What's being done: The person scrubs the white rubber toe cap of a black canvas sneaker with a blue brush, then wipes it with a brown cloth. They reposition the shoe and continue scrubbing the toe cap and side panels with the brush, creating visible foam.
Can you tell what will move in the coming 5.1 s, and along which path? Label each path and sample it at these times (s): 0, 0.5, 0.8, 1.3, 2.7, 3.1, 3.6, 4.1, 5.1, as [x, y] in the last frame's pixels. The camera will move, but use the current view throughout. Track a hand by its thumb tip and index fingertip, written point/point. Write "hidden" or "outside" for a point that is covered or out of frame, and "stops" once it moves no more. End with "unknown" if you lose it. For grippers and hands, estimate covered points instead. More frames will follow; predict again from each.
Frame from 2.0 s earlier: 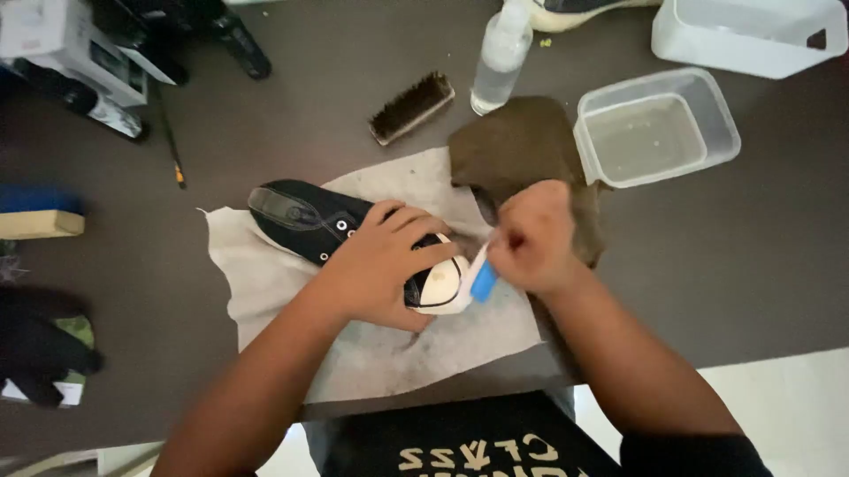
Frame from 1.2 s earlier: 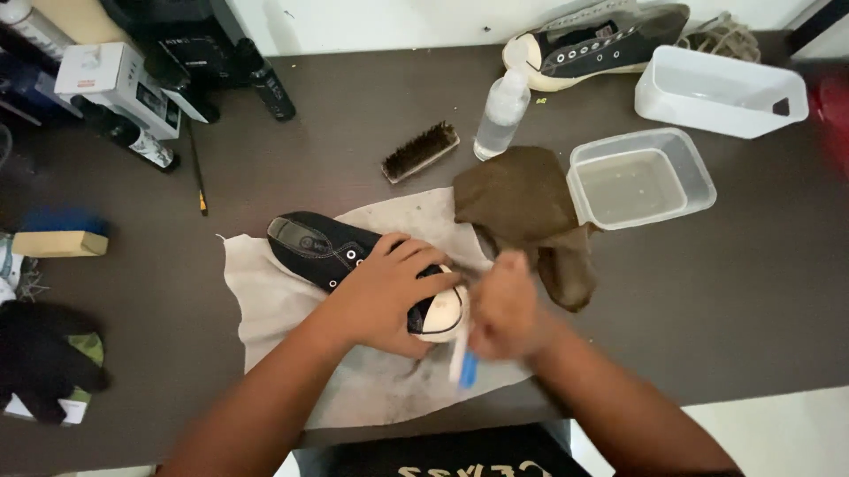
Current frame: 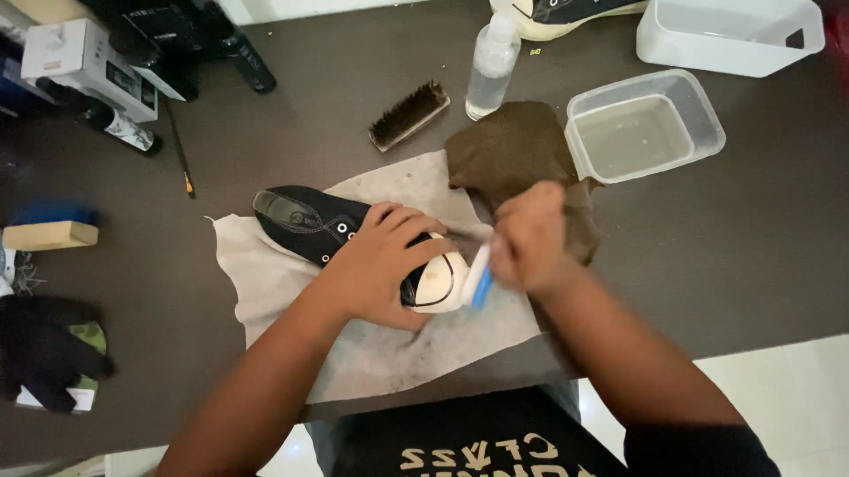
blue and red scrub brush with white bristles: [490, 268] [495, 260] [488, 278] [490, 265] [471, 304] [473, 304] [476, 302] [469, 317] [473, 301]
right hand: [495, 245]/[509, 244] [495, 235]/[508, 238] [489, 251]/[506, 251] [488, 242]/[506, 245] [463, 281]/[479, 282] [470, 285]/[493, 288] [487, 238]/[507, 241] [461, 306]/[475, 303] [461, 279]/[482, 283]

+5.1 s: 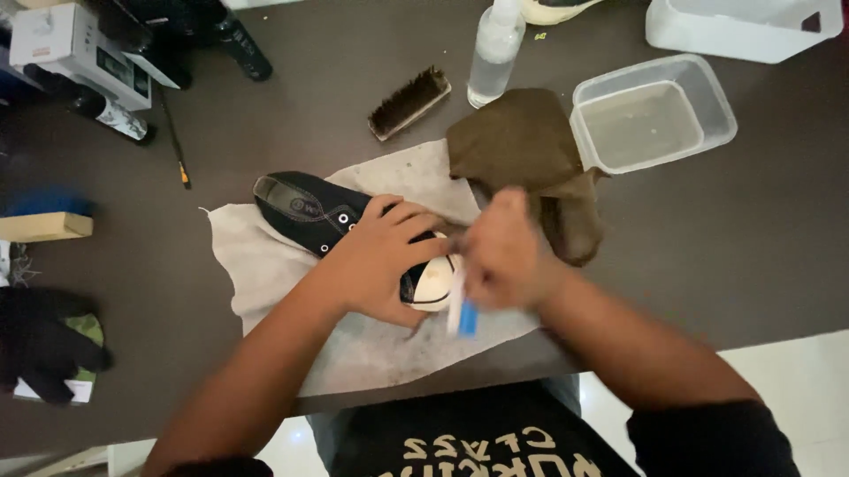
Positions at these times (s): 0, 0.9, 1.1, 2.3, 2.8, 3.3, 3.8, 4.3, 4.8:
blue and red scrub brush with white bristles: [475, 293] [474, 296] [464, 315] [486, 269] [479, 287] [475, 295] [465, 309] [469, 295] [487, 257]
right hand: [463, 270]/[484, 275] [475, 271]/[499, 276] [462, 280]/[478, 283] [486, 241]/[511, 250] [476, 258]/[501, 260] [468, 274]/[484, 274] [453, 287]/[465, 288] [469, 266]/[488, 272] [485, 227]/[519, 240]

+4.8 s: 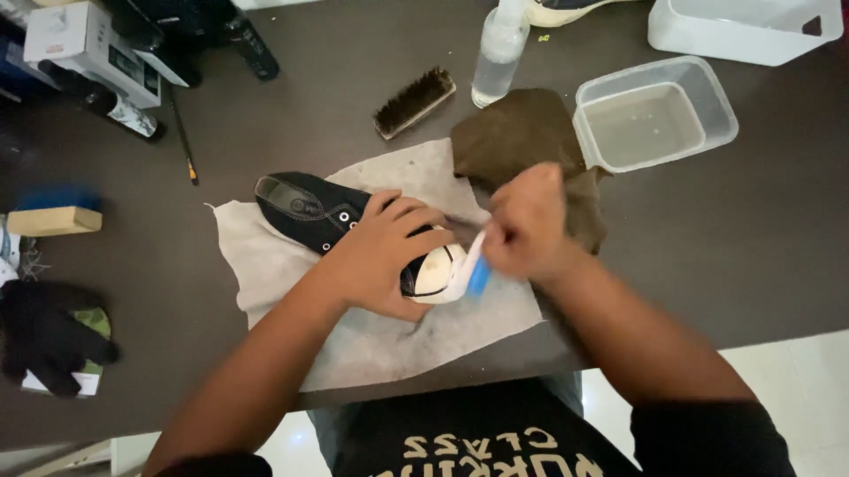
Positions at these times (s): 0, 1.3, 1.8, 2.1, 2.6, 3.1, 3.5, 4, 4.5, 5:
blue and red scrub brush with white bristles: [490, 254] [492, 241] [487, 260] [494, 242] [479, 276] [470, 298] [492, 246] [502, 245] [488, 255] [483, 271]
right hand: [488, 225]/[521, 238] [495, 213]/[514, 227] [493, 233]/[516, 242] [503, 211]/[524, 230] [485, 245]/[504, 251] [488, 223]/[506, 231] [496, 216]/[507, 224] [495, 215]/[509, 224] [488, 227]/[501, 233] [478, 240]/[491, 251]

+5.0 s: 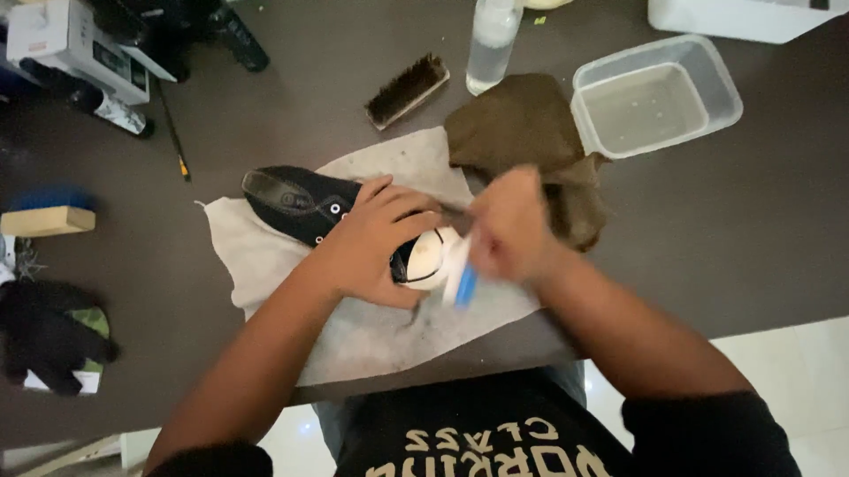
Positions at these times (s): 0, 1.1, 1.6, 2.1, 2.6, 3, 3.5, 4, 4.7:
blue and red scrub brush with white bristles: [478, 265] [532, 187] [417, 136] [389, 152] [407, 174] stops
brown cloth: [524, 143] [524, 143] [524, 143] [524, 143] [515, 140] [536, 193] [441, 255] [465, 249] [452, 249]
left hand: [431, 297]/[446, 225] [423, 300]/[446, 225] [421, 299]/[441, 225] [420, 299]/[441, 223] [422, 300]/[447, 222] [422, 295]/[447, 221] [417, 299]/[439, 218] [435, 299]/[434, 211] [434, 300]/[430, 201]
right hand: [476, 231]/[490, 242] [540, 130]/[546, 170] [437, 146]/[441, 130] [410, 163]/[419, 144] [506, 168]/[503, 124] [555, 188]/[591, 109] [420, 284]/[429, 209] [464, 243]/[476, 219] [455, 244]/[462, 215]

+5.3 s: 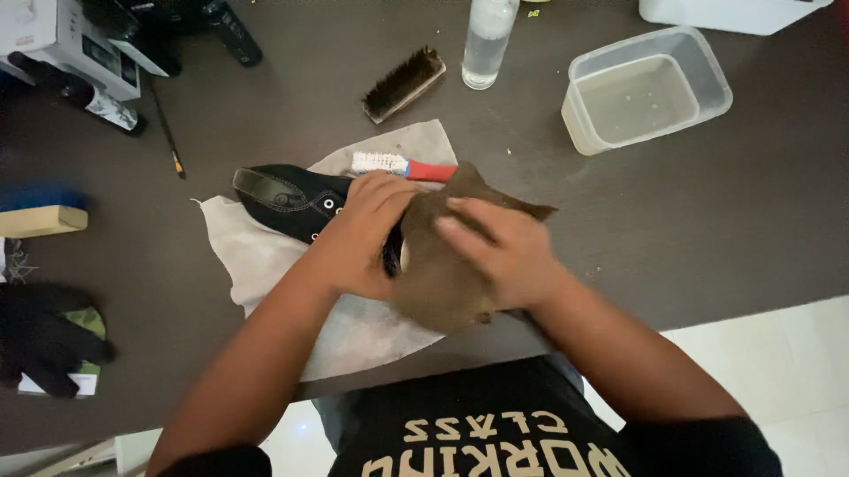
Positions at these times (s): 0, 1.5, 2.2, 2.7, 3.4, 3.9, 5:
brown cloth: [458, 252] [523, 157] [525, 146] [527, 163] stops
left hand: [428, 278]/[429, 198] [420, 291]/[428, 203] [424, 296]/[434, 207] [344, 190]/[328, 171] [323, 210]/[304, 185] [307, 215]/[305, 230] [336, 197]/[319, 194]
right hand: [461, 264]/[434, 222] [506, 188]/[519, 170] [508, 179]/[508, 172] [458, 248]/[452, 214] [435, 280]/[431, 247] [439, 278]/[433, 244] [435, 288]/[415, 250]

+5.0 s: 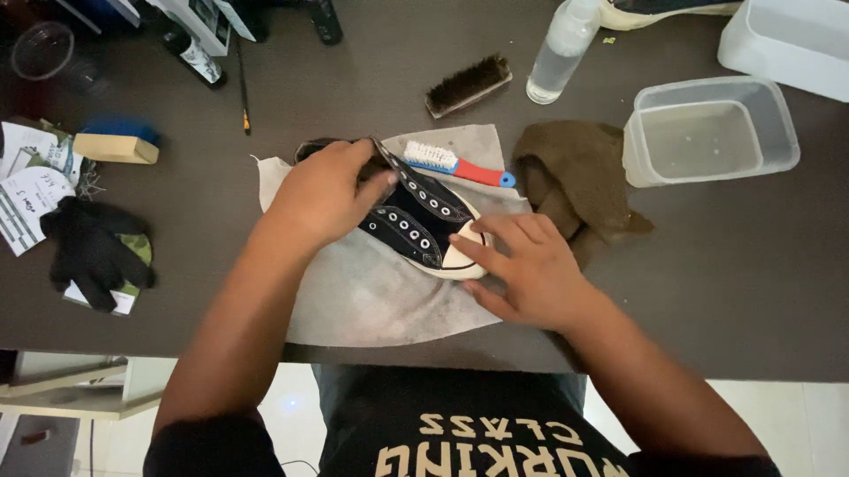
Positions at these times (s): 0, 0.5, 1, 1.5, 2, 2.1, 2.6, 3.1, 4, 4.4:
left hand: [388, 176]/[372, 171] [389, 199]/[377, 195] [407, 174]/[411, 190] [401, 203]/[401, 193] [404, 207]/[413, 198] [409, 210]/[417, 196] [406, 209]/[416, 195] [412, 216]/[418, 201] [393, 193]/[408, 197] [395, 180]/[392, 222]
right hand: [462, 282]/[451, 241] [441, 277]/[439, 210] [443, 272]/[454, 199] [444, 278]/[452, 206] [442, 271]/[445, 211] [439, 272]/[434, 219] [439, 268]/[427, 233] [434, 266]/[423, 226] [528, 206]/[572, 145] [554, 204]/[565, 177]

